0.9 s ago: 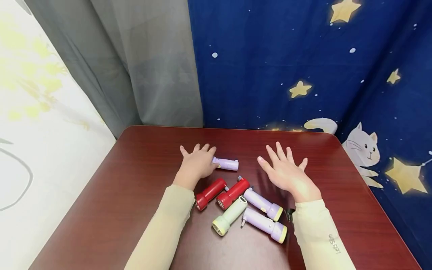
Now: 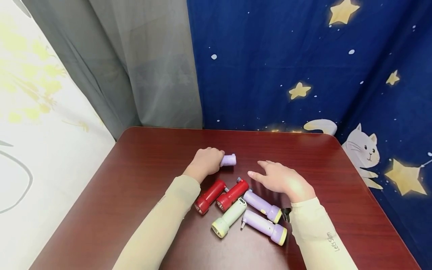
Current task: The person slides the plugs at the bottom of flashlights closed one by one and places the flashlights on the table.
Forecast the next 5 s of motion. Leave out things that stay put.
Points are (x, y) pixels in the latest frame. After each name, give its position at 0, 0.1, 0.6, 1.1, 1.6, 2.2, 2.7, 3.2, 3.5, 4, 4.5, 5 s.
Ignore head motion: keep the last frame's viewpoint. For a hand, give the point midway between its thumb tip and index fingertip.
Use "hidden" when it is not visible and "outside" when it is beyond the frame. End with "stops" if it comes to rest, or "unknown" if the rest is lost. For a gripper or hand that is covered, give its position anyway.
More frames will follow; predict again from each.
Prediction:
purple flashlight: (223, 161) (224, 156) (231, 149) (242, 144) (242, 147) (237, 153) (236, 155) (236, 155) (236, 156) (233, 155) stops
left hand: (217, 162) (218, 157) (226, 151) (239, 148) (239, 151) (234, 152) (234, 156) (234, 156) (234, 158) (232, 158) stops
right hand: (250, 168) (249, 166) (246, 152) (243, 141) (241, 142) (236, 150) (236, 154) (235, 155) (235, 156) (234, 159) stops

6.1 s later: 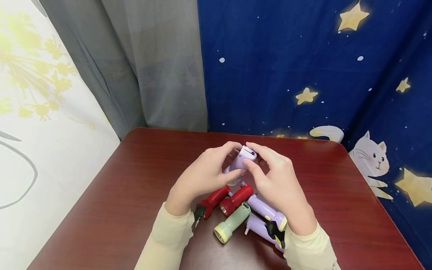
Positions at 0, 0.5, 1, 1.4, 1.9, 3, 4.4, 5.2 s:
purple flashlight: (240, 164) (238, 162) (240, 163) (231, 162) (188, 144) (156, 142) stops
purple flashlight: (266, 211) (266, 211) (266, 211) (266, 211) (266, 211) (266, 211) (266, 210) (269, 201)
left hand: (240, 163) (236, 161) (239, 158) (230, 157) (182, 138) (149, 136) (206, 165) (214, 172)
right hand: (242, 154) (238, 154) (239, 154) (239, 156) (247, 176) (250, 189) (259, 210) (265, 202)

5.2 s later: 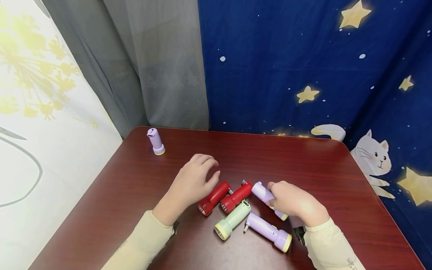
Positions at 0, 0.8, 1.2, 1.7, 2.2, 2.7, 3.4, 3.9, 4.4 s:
purple flashlight: (269, 200) (249, 166) (246, 161) (243, 161) (241, 164) (242, 166) (239, 169) (232, 169) (233, 172)
left hand: (214, 171) (239, 161) (241, 159) (242, 160) (242, 164) (242, 166) (238, 166) (233, 164) (236, 166)
right hand: (265, 201) (247, 167) (245, 163) (243, 163) (242, 164) (241, 163) (239, 165) (237, 166) (233, 169)

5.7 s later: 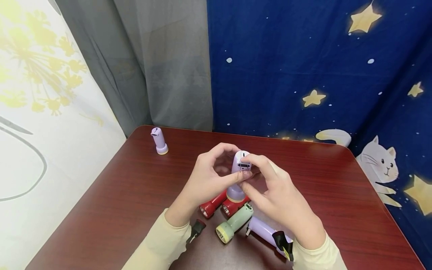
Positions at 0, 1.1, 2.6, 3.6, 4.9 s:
purple flashlight: (238, 175) (238, 179) (238, 184) (240, 183) (214, 151)
left hand: (242, 165) (242, 169) (245, 174) (245, 173) (211, 141)
right hand: (238, 173) (240, 174) (241, 176) (240, 175) (250, 209)

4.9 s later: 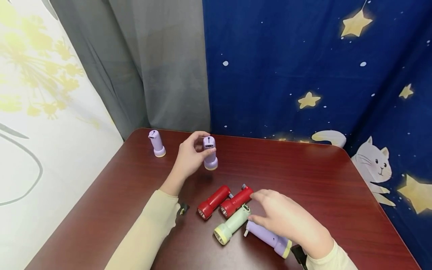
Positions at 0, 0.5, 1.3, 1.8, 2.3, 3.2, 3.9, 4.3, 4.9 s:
purple flashlight: (210, 154) (192, 143) (177, 144) stops
purple flashlight: (269, 238) (269, 238) (269, 238) (269, 237) (270, 239) (263, 213) (256, 191) (247, 186) (243, 177)
left hand: (208, 143) (187, 133) (172, 134) (170, 135) (172, 130) (222, 159) (245, 180) (243, 174) (240, 165)
right hand: (247, 210) (254, 231) (252, 235) (256, 233) (256, 234) (251, 207) (247, 182) (241, 177) (238, 167)

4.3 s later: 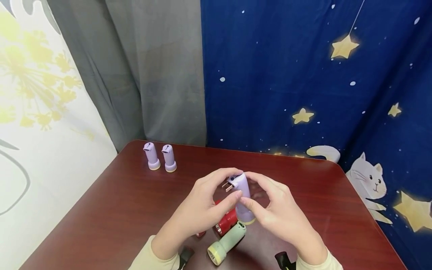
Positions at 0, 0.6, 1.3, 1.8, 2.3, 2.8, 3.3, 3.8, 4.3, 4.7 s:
purple flashlight: (242, 198) (238, 189) (236, 186) (235, 188) (227, 187) (229, 191) (234, 180) (232, 179) (233, 185) (234, 188)
left hand: (238, 186) (236, 177) (236, 177) (232, 178) (220, 168) (224, 170) (233, 181) (228, 182) (234, 191) (236, 195)
right hand: (237, 190) (234, 179) (233, 180) (233, 183) (231, 179) (232, 180) (233, 183) (235, 177) (238, 179) (238, 182)

